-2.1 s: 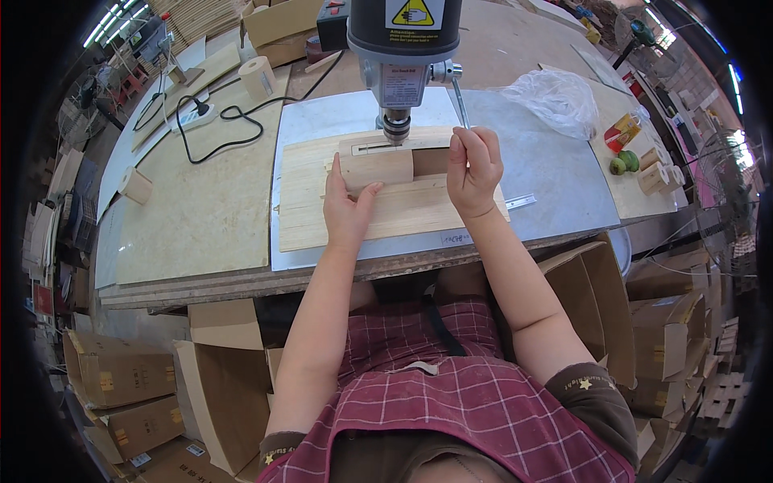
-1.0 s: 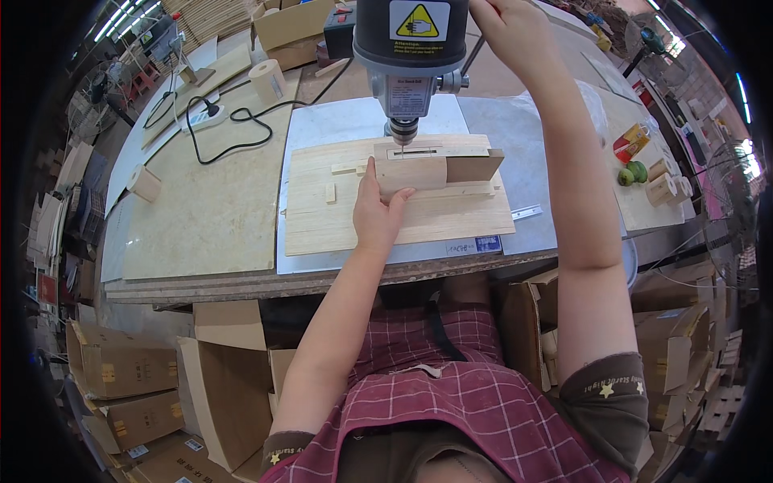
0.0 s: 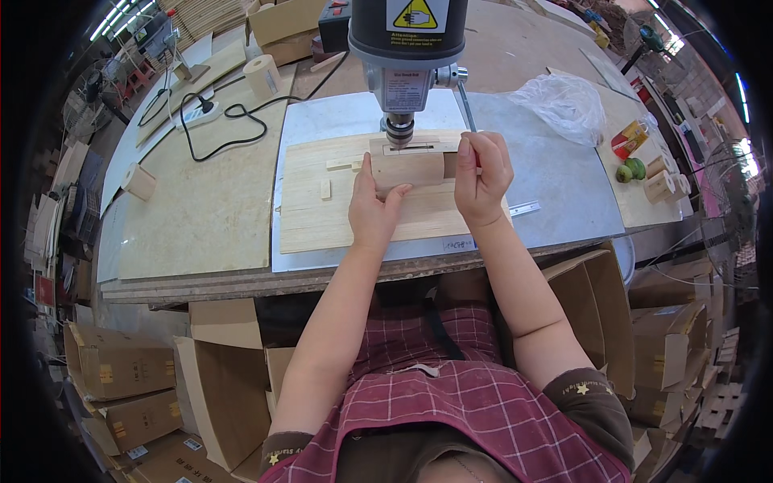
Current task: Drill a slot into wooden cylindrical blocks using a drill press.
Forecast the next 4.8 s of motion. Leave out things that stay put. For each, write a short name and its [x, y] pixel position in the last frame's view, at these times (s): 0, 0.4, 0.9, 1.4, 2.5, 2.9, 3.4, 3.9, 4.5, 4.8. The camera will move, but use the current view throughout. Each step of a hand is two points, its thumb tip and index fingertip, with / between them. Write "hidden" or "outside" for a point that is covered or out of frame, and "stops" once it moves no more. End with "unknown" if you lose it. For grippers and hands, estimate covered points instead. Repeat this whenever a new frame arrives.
drill press feed lever with red knob: [467, 111] [464, 113] [478, 49] [472, 28] stops
wooden jig with slotted metal guide: [448, 164] [444, 162] [449, 163] [452, 159] [398, 310] [403, 309] [366, 319] [321, 330] [305, 331] [303, 326]
wooden cylindrical block: [407, 168] [406, 167] [405, 167] [407, 165] [262, 306] [236, 349] [232, 352] [262, 395] [294, 381] [300, 374]
left hand: [408, 186]/[365, 154] [407, 186]/[365, 154] [406, 187]/[365, 156] [404, 188]/[366, 152] [217, 315]/[236, 303] [214, 330]/[238, 294] [204, 370]/[213, 350] [259, 405]/[259, 403] [293, 387]/[284, 390] [302, 381]/[292, 382]
right hand: [461, 142]/[462, 140] [453, 146]/[458, 140] [475, 4]/[485, 8] [471, 106]/[472, 93] [461, 284]/[459, 270] [468, 287]/[465, 273] [435, 292]/[428, 279] [378, 292]/[365, 277] [354, 300]/[344, 283] [349, 298]/[344, 278]

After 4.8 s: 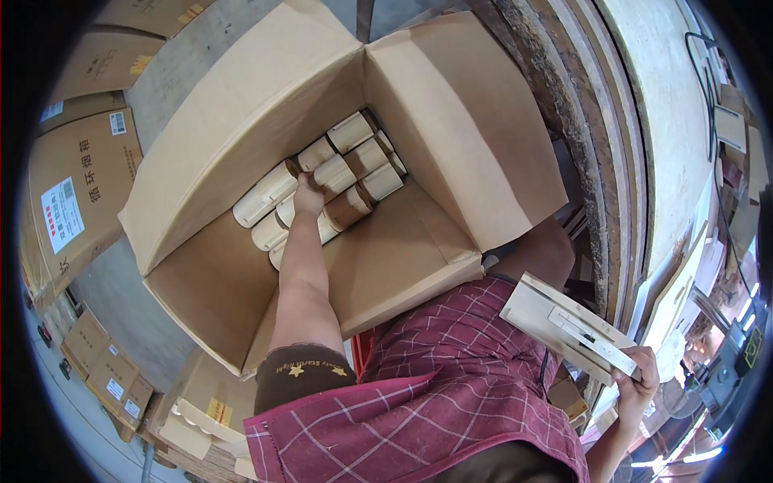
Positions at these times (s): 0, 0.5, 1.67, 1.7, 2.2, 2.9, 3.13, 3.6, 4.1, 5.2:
wooden jig with slotted metal guide: [572, 330] [567, 327] [642, 369] [641, 366] [644, 361] [644, 361] [644, 361] [644, 361] [644, 361] [631, 326]
wooden cylindrical block: hidden hidden hidden hidden hidden [483, 369] [483, 367] [513, 375] [592, 426] [657, 316]
left hand: [323, 186]/[311, 174] [317, 197]/[305, 179] [508, 241]/[515, 210] [521, 255]/[531, 225] [549, 290]/[550, 264] [534, 292]/[529, 261] [535, 297]/[531, 265] [559, 311]/[561, 279] [585, 425]/[617, 413] [660, 323]/[680, 278]
right hand: [613, 371]/[626, 356] [610, 374]/[626, 358] [632, 379]/[639, 374] [634, 373]/[640, 368] [605, 405]/[608, 401] [486, 362]/[486, 359] [486, 361]/[487, 358] [510, 377]/[514, 376] [576, 442]/[584, 435] [630, 361]/[640, 354]

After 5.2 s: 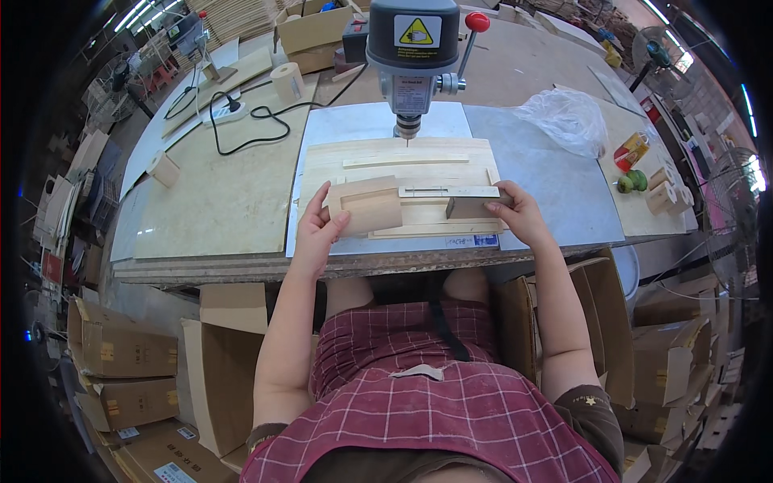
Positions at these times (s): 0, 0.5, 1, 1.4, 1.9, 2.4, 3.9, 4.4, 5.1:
drill press feed lever with red knob: [469, 50] [469, 50] [469, 50] [469, 50] [469, 50] [469, 50] [467, 88] [466, 109] [462, 114]
wooden jig with slotted metal guide: [441, 208] [441, 208] [457, 204] [433, 179] [449, 166] [444, 168] [433, 168] [433, 169] [405, 169]
wooden cylindrical block: [365, 206] [392, 205] [416, 203] [393, 182] [406, 167] [400, 168] [391, 170] [389, 170] [375, 171]
left hand: [347, 215]/[329, 186] [374, 208]/[358, 181] [408, 226]/[380, 175] [384, 205]/[354, 160] [402, 188]/[369, 152] [390, 189]/[361, 154] [390, 186]/[358, 154] [388, 187]/[358, 155] [373, 182]/[355, 158]
right hand: [488, 207]/[488, 189] [485, 206]/[487, 190] [484, 207]/[494, 186] [460, 183]/[468, 161] [469, 173]/[476, 152] [461, 173]/[470, 150] [477, 90]/[493, 107] [464, 135]/[467, 138] [446, 142]/[457, 143]

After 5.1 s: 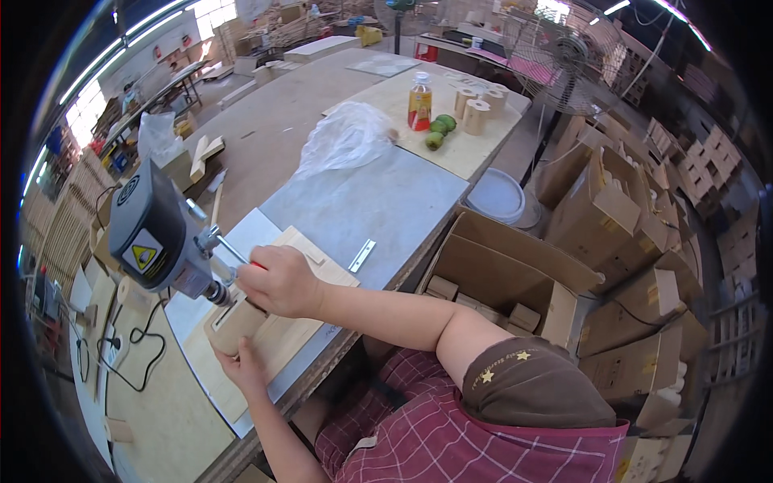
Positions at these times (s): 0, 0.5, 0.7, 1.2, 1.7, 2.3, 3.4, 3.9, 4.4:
drill press feed lever with red knob: [236, 252] [208, 213] [189, 220] [152, 293] [157, 307] [191, 300] hidden [167, 198] [164, 212]
wooden jig with slotted metal guide: [256, 302] [262, 288] [270, 285] [281, 277] [283, 275] [284, 271] [285, 262] [282, 272] [278, 303]
wooden cylindrical block: [236, 326] [239, 320] [246, 315] [258, 304] [260, 299] [261, 296] [261, 286] [262, 296] [258, 332]
left hand: [241, 337]/[216, 329] [243, 331]/[220, 326] [252, 329]/[230, 319] [267, 320]/[229, 313] [268, 316]/[230, 310] [270, 314]/[232, 310] [274, 301]/[231, 296] [275, 314]/[232, 306] [265, 356]/[225, 345]
right hand: [244, 283]/[251, 278] [171, 172]/[182, 176] [172, 185]/[175, 184] [195, 210]/[208, 206] [230, 245]/[241, 247] [262, 268]/[260, 265] [227, 133]/[225, 123] [242, 143]/[233, 122] [301, 289]/[281, 258]

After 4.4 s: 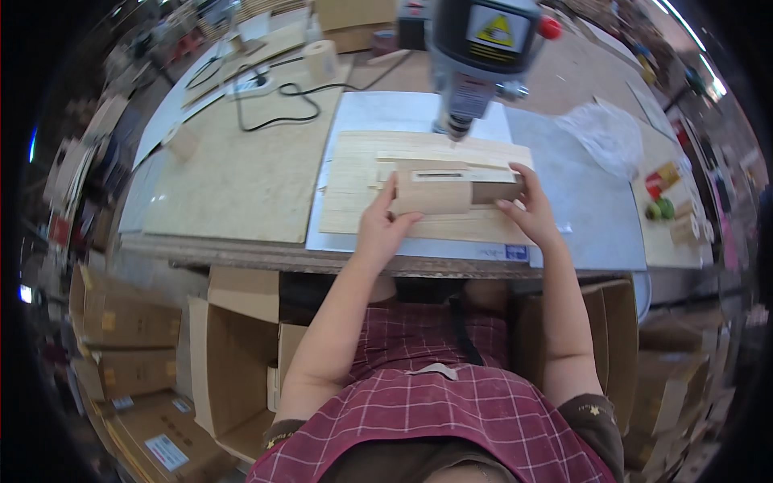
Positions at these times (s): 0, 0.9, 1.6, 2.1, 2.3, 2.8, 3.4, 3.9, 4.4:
wooden jig with slotted metal guide: [476, 192] [446, 295] [461, 294] [476, 267] [496, 234] [495, 204] [481, 176] stops
wooden cylindrical block: [434, 193] [331, 287] [401, 304] [423, 269] [444, 232] [452, 195] [439, 167] stops
left hand: [416, 216]/[392, 172] [293, 262]/[294, 257] [367, 270]/[372, 275] [411, 261]/[396, 230] [431, 219]/[418, 198] [448, 216]/[417, 173] [435, 185]/[400, 151] stops
right hand: [500, 203]/[512, 166] [517, 294]/[519, 272] [501, 304]/[504, 280] [521, 269]/[528, 245] [532, 235]/[539, 214] [524, 203]/[532, 192] [509, 173]/[517, 166] [513, 170]/[520, 156] [539, 15]/[534, 25]

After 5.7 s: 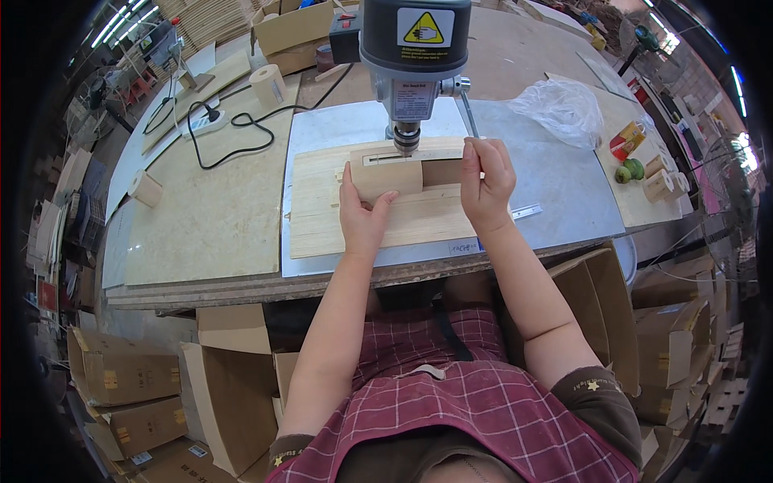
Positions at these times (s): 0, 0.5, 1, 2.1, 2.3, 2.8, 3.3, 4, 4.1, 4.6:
drill press feed lever with red knob: [469, 116] [474, 115] [479, 55] [478, 111] [474, 117] [468, 120] [478, 53] [475, 45] stops
wooden jig with slotted metal guide: [430, 171] [428, 172] [441, 171] [452, 170] [450, 170] [447, 170] [451, 170] [448, 192] [438, 211] [391, 300]
wooden cylindrical block: [386, 176] [384, 177] [399, 175] [412, 173] [411, 173] [411, 173] [410, 175] [403, 202] [392, 225] [254, 317]
left hand: [393, 195]/[349, 165] [391, 195]/[346, 165] [402, 194]/[356, 162] [412, 193]/[371, 161] [413, 192]/[371, 160] [413, 192]/[371, 161] [411, 194]/[370, 163] [387, 228]/[357, 188] [378, 250]/[344, 208] [223, 315]/[213, 300]
right hand: [466, 147]/[467, 144] [466, 147]/[470, 149] outside/[470, 17] [473, 135]/[476, 140] [466, 146]/[468, 146] [458, 155]/[462, 149] [465, 6]/[473, 9] [470, 190]/[469, 170] [469, 206]/[468, 188] [445, 264]/[439, 248]

